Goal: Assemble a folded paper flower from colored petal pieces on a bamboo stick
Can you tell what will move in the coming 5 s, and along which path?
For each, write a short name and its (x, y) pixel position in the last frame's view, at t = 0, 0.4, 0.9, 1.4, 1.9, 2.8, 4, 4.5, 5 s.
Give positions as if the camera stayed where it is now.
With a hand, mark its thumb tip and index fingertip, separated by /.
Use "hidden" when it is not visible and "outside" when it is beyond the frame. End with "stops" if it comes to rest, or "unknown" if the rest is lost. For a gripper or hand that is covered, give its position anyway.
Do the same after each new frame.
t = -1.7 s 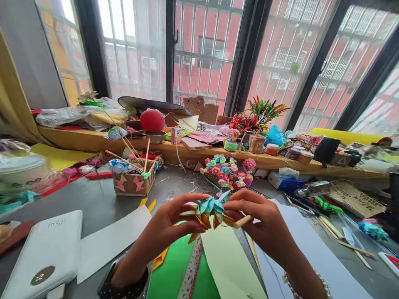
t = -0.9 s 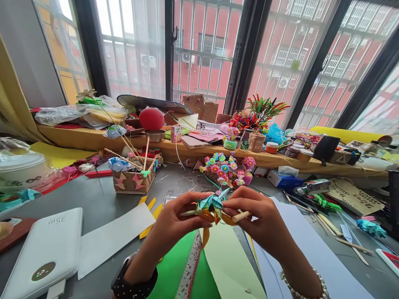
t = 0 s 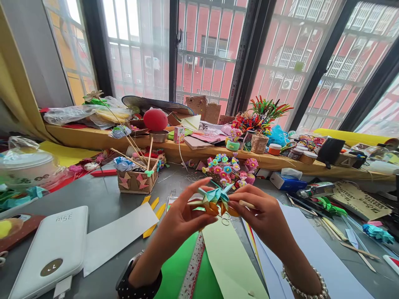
teal and orange folded paper flower: (216, 199) (216, 191) (201, 199) (203, 201) (204, 212) (204, 214) (206, 217) (205, 218) (210, 208)
bamboo stick: (248, 205) (251, 200) (237, 221) (239, 210) (234, 220) (234, 219) (237, 217) (233, 218) (242, 211)
left hand: (217, 215)/(211, 182) (215, 206)/(211, 186) (189, 187)/(199, 177) (193, 190)/(201, 178) (199, 193)/(210, 193) (202, 197)/(208, 198) (210, 200)/(218, 194) unknown
right hand: (233, 203)/(225, 202) (234, 199)/(228, 197) (218, 215)/(212, 212) (214, 215)/(217, 202) (207, 222)/(213, 218) (207, 223)/(216, 225) (216, 225)/(207, 219) (215, 229)/(205, 227) (220, 217)/(216, 219)

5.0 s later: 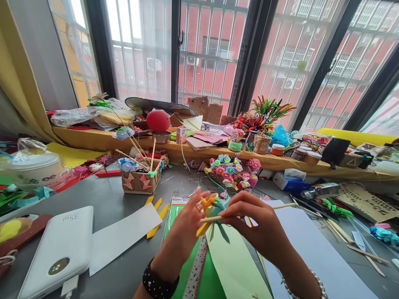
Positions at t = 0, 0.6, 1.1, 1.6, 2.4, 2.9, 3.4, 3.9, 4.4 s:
teal and orange folded paper flower: (214, 209) (223, 200) (220, 200) (218, 204) (218, 200) (219, 201) (218, 207) (220, 205) (223, 204)
bamboo stick: (246, 213) (253, 210) (253, 211) (253, 214) (254, 209) (249, 215) (246, 213) (251, 215) (253, 218)
left hand: (204, 190)/(211, 193) (220, 213)/(223, 210) (217, 211)/(221, 212) (217, 209)/(220, 210) (212, 208)/(217, 209) (214, 208)/(220, 211) (213, 207)/(220, 210) (215, 206)/(219, 208) (218, 210)/(224, 213)
right hand: (224, 218)/(220, 220) (228, 208)/(223, 211) (224, 209)/(220, 213) (223, 211)/(221, 210) (224, 209)/(219, 209) (222, 208)/(223, 214) (221, 208)/(222, 215) (224, 206)/(224, 214) (224, 211)/(226, 220)

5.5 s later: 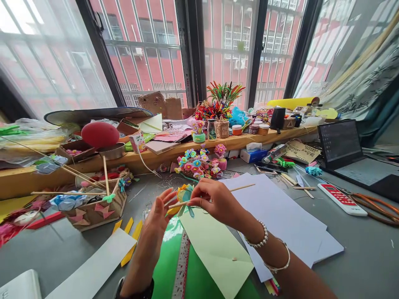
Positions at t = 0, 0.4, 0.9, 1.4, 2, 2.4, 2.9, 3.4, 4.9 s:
teal and orange folded paper flower: (186, 197) (175, 208) (168, 210) (165, 217) (164, 219) (162, 220) (163, 220) stops
bamboo stick: (213, 194) (203, 202) (199, 204) (195, 208) (194, 212) (189, 216) (189, 220) (192, 217) (199, 232)
left hand: (159, 196)/(172, 190) (166, 199)/(179, 199) (162, 205)/(164, 207) (177, 228)/(166, 206) (164, 207)/(168, 204) (164, 208)/(166, 206) (166, 204)/(167, 209) (172, 219)/(166, 207) (163, 208)/(170, 205)
right hand: (188, 202)/(192, 204) (181, 216)/(184, 218) (173, 221)/(178, 221) (170, 226)/(175, 225) (168, 229)/(174, 229) (167, 231)/(172, 227) (167, 231)/(176, 228) (170, 230)/(174, 231) (177, 224)/(174, 229)

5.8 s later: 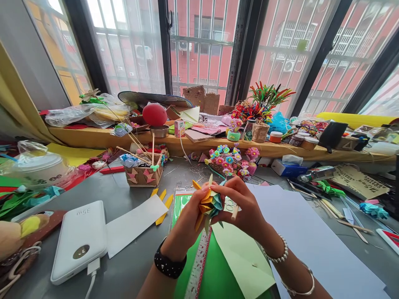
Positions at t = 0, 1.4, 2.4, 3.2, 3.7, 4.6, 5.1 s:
teal and orange folded paper flower: (211, 203) (218, 192) (218, 195) (217, 197) (217, 198) (220, 187) (223, 203)
bamboo stick: (237, 206) (244, 201) (250, 204) (251, 209) (252, 212) (245, 186) (256, 191)
left hand: (210, 187)/(217, 189) (218, 207)/(214, 176) (217, 208)/(217, 183) (216, 210)/(217, 187) (217, 209)/(216, 189) (217, 201)/(215, 176) (223, 208)/(220, 208)
right hand: (210, 219)/(210, 188) (219, 209)/(218, 178) (223, 206)/(219, 188) (223, 209)/(222, 192) (222, 207)/(220, 194) (222, 191)/(226, 185) (228, 199)/(225, 181)

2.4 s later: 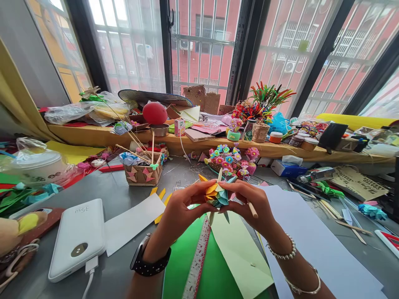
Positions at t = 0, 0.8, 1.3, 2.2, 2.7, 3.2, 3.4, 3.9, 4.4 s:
teal and orange folded paper flower: (217, 194) (217, 196) (217, 197) (219, 186) (222, 203) (227, 209) (225, 198) (225, 191) (224, 194)
bamboo stick: (249, 203) (251, 209) (252, 211) (245, 186) (256, 191) (252, 200) (245, 192) (256, 209) (253, 210)
left hand: (216, 207)/(216, 183) (215, 209)/(216, 187) (216, 208)/(215, 188) (216, 200)/(214, 176) (223, 207)/(219, 207) (224, 206)/(225, 195) (226, 207)/(223, 188) (222, 199)/(223, 193) (221, 200)/(223, 195)
right hand: (222, 206)/(219, 187) (223, 208)/(221, 192) (222, 207)/(220, 193) (222, 190)/(225, 185) (228, 198)/(225, 181) (227, 199)/(224, 197) (229, 189)/(227, 186) (230, 194)/(227, 189) (228, 195)/(226, 190)

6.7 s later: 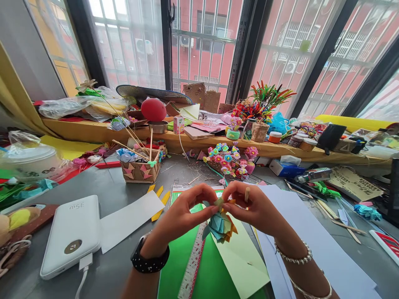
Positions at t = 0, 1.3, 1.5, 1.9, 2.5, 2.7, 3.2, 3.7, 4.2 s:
teal and orange folded paper flower: (221, 223) (220, 219) (221, 217) (219, 215) (218, 214) (218, 215) (218, 216) (215, 208) (215, 198)
bamboo stick: (247, 193) (245, 209) (245, 206) (247, 207) (246, 202) (244, 192) (243, 190) (234, 198) (238, 194)
left hand: (219, 208)/(217, 206) (215, 201)/(211, 204) (215, 202)/(212, 202) (215, 201)/(211, 205) (215, 199)/(212, 200) (216, 200)/(212, 201) (216, 203)/(215, 200) (215, 197)/(213, 197) (225, 209)/(223, 189)
right hand: (223, 208)/(224, 206) (224, 204)/(226, 208) (223, 203)/(226, 206) (226, 205)/(226, 206) (225, 204)/(223, 201) (224, 201)/(224, 200) (223, 202)/(224, 202) (223, 200)/(221, 200) (226, 195)/(216, 187)

